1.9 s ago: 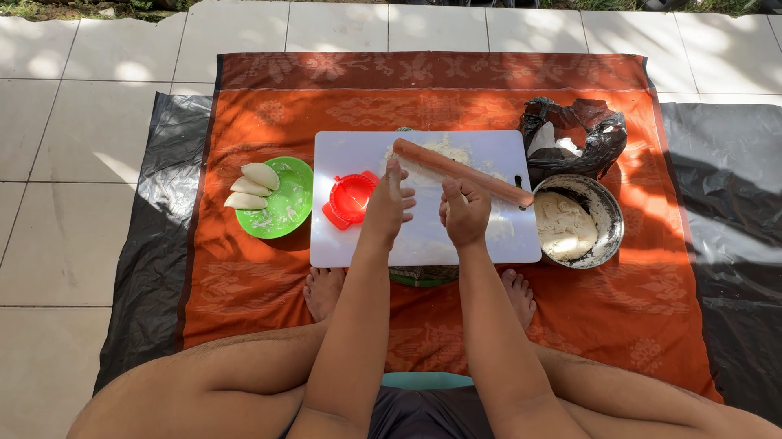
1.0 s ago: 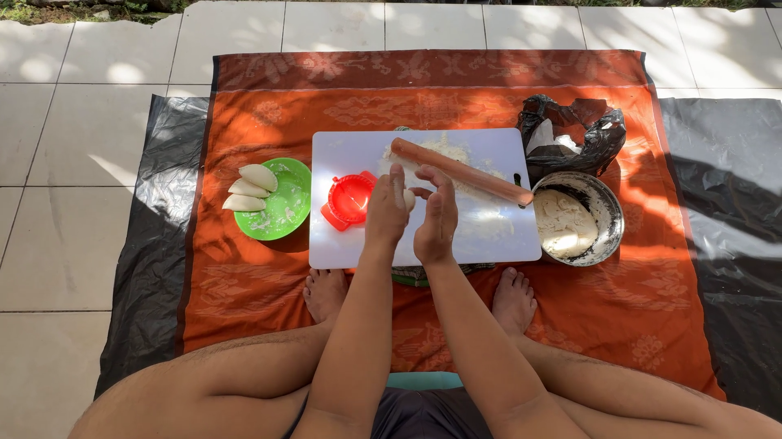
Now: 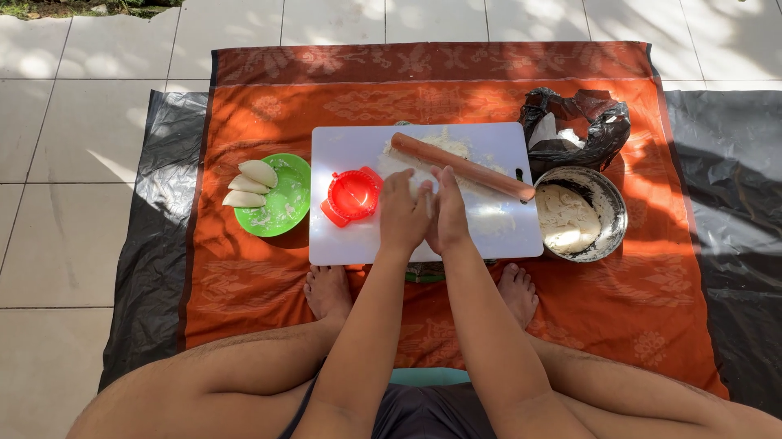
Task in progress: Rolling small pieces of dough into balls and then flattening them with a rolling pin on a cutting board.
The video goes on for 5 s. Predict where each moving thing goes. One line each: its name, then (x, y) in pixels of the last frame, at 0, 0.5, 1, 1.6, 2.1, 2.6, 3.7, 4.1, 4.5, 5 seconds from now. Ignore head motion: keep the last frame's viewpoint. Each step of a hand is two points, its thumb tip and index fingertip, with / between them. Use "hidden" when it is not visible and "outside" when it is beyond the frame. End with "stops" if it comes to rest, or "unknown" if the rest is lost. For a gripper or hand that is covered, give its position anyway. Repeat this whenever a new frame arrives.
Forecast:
small dough ball: (422, 187) (399, 196) (450, 205) (380, 199) (432, 212) (384, 186) (436, 198) (419, 195) (385, 197) (433, 206)
left hand: (424, 185)/(412, 174) (415, 175)/(412, 191) (427, 170)/(417, 173) (373, 173)/(385, 189) (403, 168)/(394, 180) (393, 174)/(386, 169) (409, 167)/(397, 179) (406, 177)/(409, 177) (383, 172)/(388, 187) (412, 177)/(389, 186)
right hand: (451, 171)/(434, 167) (436, 185)/(414, 174) (460, 177)/(442, 200) (416, 178)/(403, 172) (436, 180)/(425, 207) (440, 178)/(414, 165) (420, 181)/(422, 199) (449, 175)/(424, 173) (435, 180)/(414, 174) (419, 185)/(417, 205)

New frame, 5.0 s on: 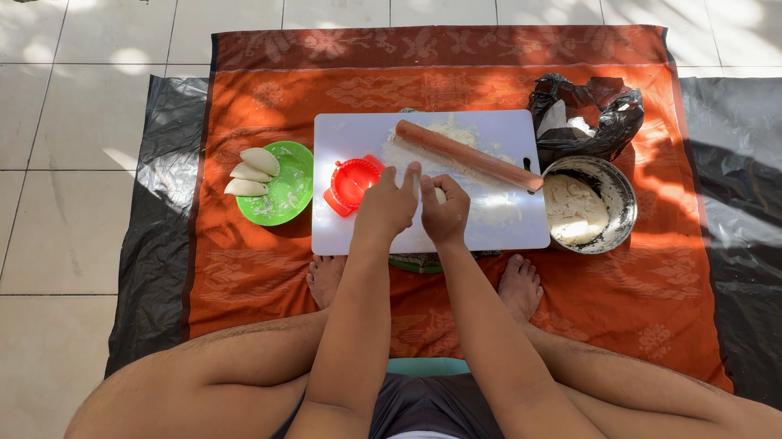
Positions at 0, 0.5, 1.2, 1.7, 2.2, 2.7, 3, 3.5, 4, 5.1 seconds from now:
small dough ball: (439, 195) (374, 173) (435, 201) (428, 193) (433, 198) (439, 202) (432, 200) (392, 206) (446, 202) (421, 201)
left hand: (419, 165)/(394, 175) (386, 160)/(381, 160) (433, 164)/(433, 170) (423, 170)/(430, 172) (400, 168)/(404, 190) (406, 158)/(400, 166) (406, 165)/(407, 162) (387, 172)/(398, 192) (407, 156)/(400, 169) (386, 152)/(385, 166)
right hand: (425, 174)/(423, 194) (423, 175)/(411, 144) (456, 179)/(440, 188) (451, 168)/(426, 166) (419, 174)/(408, 172) (444, 174)/(437, 191) (454, 167)/(437, 176) (428, 170)/(416, 174) (457, 171)/(439, 185) (428, 189)/(409, 189)

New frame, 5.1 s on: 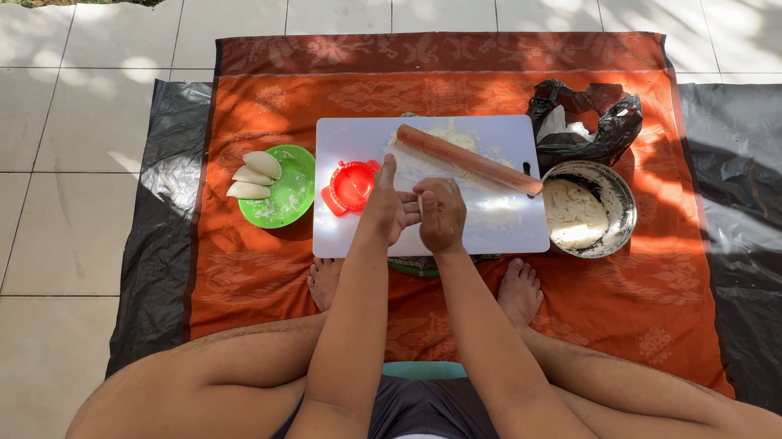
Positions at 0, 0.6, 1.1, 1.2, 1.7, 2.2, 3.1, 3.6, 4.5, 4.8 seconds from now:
small dough ball: (424, 202) (426, 185) (434, 190) (435, 191) (442, 195) (373, 178) (415, 189) (437, 195) hidden hidden
left hand: (389, 153)/(388, 168) (423, 157)/(406, 146) (381, 154)/(380, 182) (387, 153)/(398, 183) (418, 159)/(405, 173) (383, 159)/(379, 166) (423, 160)/(404, 164) (429, 160)/(423, 161) (406, 161)/(408, 174) (433, 170)/(419, 176)
right hand: (431, 191)/(412, 190) (443, 162)/(427, 169) (425, 171)/(408, 160) (417, 179)/(403, 162) (415, 184)/(436, 192) (432, 176)/(400, 153) (440, 173)/(421, 198) (469, 162)/(434, 171) (428, 191)/(410, 178) (449, 176)/(436, 197)

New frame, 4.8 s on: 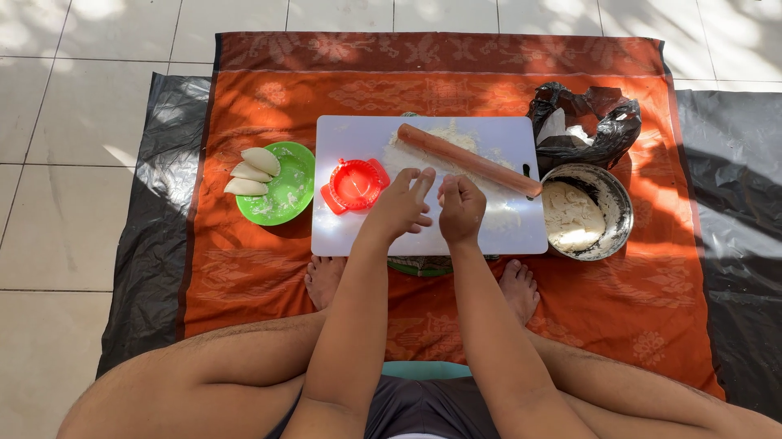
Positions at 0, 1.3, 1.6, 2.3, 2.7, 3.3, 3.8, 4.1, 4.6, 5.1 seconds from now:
small dough ball: hidden (429, 195) (444, 200) (385, 201) (449, 198) (373, 184) (413, 195) (438, 202) stops
left hand: (436, 169)/(421, 175) (416, 153)/(405, 156) (424, 161)/(411, 158) (383, 162)/(387, 191) (442, 173)/(424, 166) (377, 162)/(383, 178) (401, 157)/(402, 171) (436, 184)/(415, 163) (410, 157)/(409, 159) (389, 159)/(391, 170)
right hand: (451, 176)/(438, 196) (443, 173)/(416, 184) (443, 164)/(438, 184) (435, 170)/(426, 169) (468, 172)/(445, 182) (426, 171)/(403, 160) (419, 191)/(399, 179) (457, 180)/(428, 194) (467, 170)/(435, 167) (461, 173)/(428, 159)

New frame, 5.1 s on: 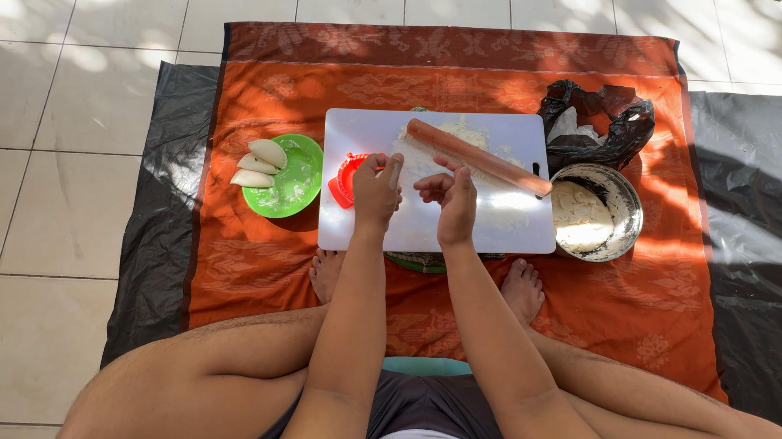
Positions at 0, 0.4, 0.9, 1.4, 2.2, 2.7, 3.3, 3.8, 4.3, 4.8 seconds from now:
small dough ball: (441, 196) (445, 199) (449, 202) (381, 178) (430, 181) (458, 182) (384, 172) (416, 187) (448, 202) hidden
left hand: (397, 155)/(398, 166) (416, 156)/(421, 163) (430, 157)/(418, 158) (359, 153)/(375, 162) (413, 149)/(423, 156) (415, 153)/(409, 153) (399, 152)/(398, 166) (438, 160)/(436, 173) (441, 159)/(437, 165) (418, 167)/(394, 153)
right hand: (470, 170)/(436, 155) (453, 180)/(427, 176) (472, 172)/(439, 182) (441, 184)/(414, 147) (433, 170)/(435, 181) (431, 176)/(452, 173) (450, 172)/(419, 171) (450, 177)/(426, 177) (458, 171)/(448, 184) (446, 167)/(427, 153)

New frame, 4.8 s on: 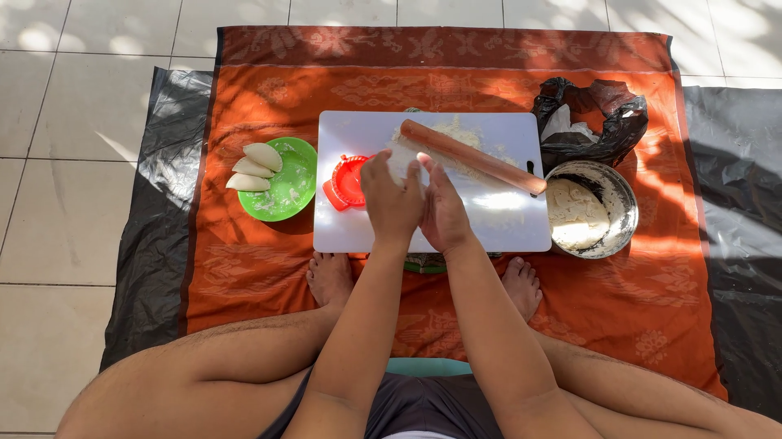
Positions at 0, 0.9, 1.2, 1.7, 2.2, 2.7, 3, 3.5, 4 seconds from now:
small dough ball: hidden hidden (452, 188) (409, 175) (397, 189) (424, 196) (438, 199) hidden hidden
left hand: (413, 166)/(389, 154) (407, 149)/(397, 161) (428, 159)/(412, 164) (414, 165)/(409, 160) (392, 156)/(403, 185) (416, 151)/(415, 160) (429, 162)/(421, 171) (421, 175)/(400, 151) (408, 167)/(412, 180)
right hand: (440, 166)/(422, 153) (422, 181)/(412, 186) (426, 177)/(441, 188) (445, 175)/(419, 148) (439, 171)/(424, 160) (443, 173)/(428, 186) (420, 182)/(422, 200) (437, 173)/(423, 162) (441, 168)/(421, 167)

